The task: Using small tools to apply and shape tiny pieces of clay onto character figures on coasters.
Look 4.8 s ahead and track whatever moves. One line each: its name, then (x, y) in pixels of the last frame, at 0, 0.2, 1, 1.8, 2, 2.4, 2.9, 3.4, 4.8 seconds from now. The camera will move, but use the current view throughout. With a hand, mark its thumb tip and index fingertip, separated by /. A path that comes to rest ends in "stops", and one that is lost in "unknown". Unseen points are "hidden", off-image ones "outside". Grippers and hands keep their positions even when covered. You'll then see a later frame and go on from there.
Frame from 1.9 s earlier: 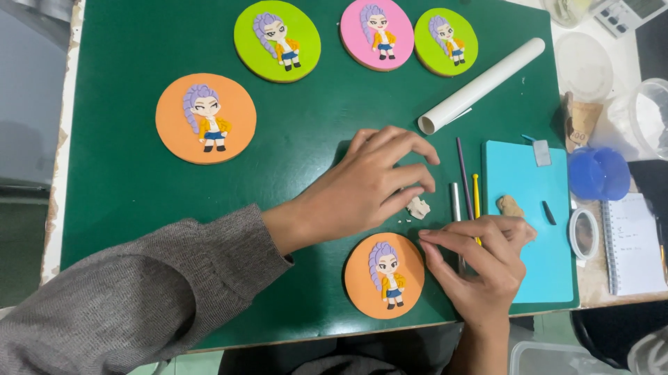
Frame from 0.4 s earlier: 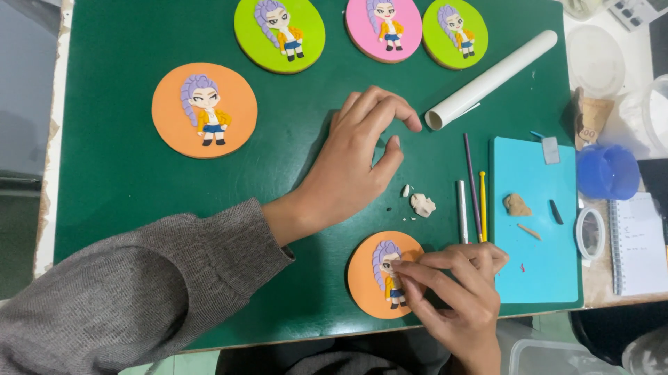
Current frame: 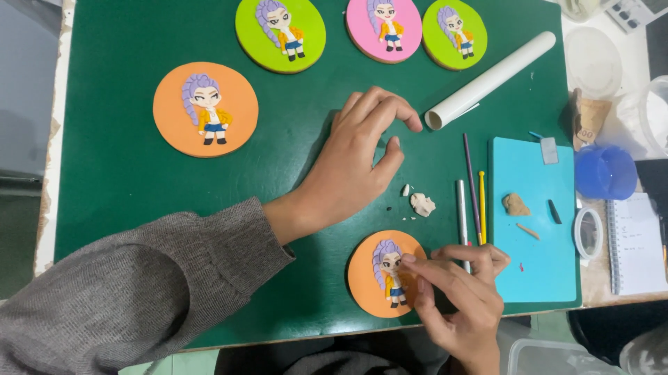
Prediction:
small white clay piece: (406, 190) (406, 190) (406, 190) (406, 190) (406, 190) (405, 190) (413, 198) stops
left hand: (390, 143)/(414, 135) (390, 142)/(414, 135) (390, 142)/(414, 136) (394, 144)/(411, 148) (393, 144)/(411, 149) (400, 192)/(410, 182) (409, 198)/(401, 193) (410, 203)/(401, 198) (410, 206)/(404, 200)
right hand: (427, 273)/(409, 260) (425, 276)/(404, 257) (437, 276)/(413, 256) (429, 245)/(419, 221) (438, 262)/(418, 221) (439, 223)/(435, 216) (421, 204)/(421, 200) (424, 203)/(424, 203) (429, 214)/(428, 215)

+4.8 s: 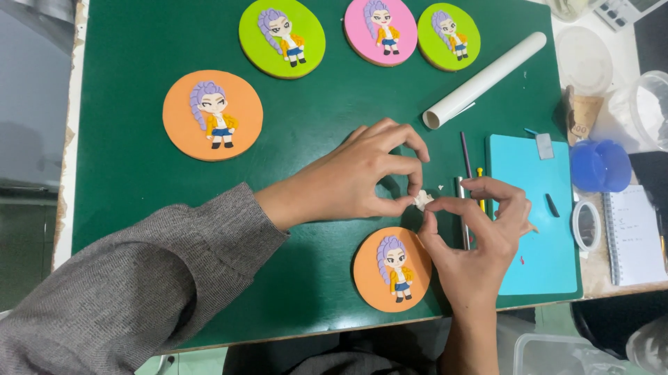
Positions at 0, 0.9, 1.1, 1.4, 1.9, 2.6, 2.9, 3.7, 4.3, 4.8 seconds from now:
right hand: (432, 210)/(431, 210) (434, 210)/(431, 210) (427, 218)/(427, 218) (417, 248)/(415, 250) (412, 257)/(412, 258) (414, 254)/(405, 256) (409, 255)/(408, 258) (414, 264)/(424, 261) (415, 262)/(428, 249) (417, 261)/(426, 249)

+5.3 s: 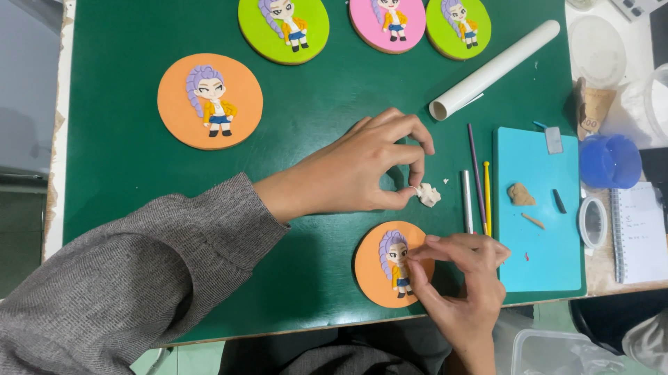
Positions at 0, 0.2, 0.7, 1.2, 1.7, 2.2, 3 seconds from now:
right hand: (414, 257)/(431, 240) (411, 255)/(430, 243) (417, 254)/(428, 242) (419, 254)/(425, 238) (421, 254)/(425, 237) (434, 256)/(427, 233) (441, 262)/(438, 234)

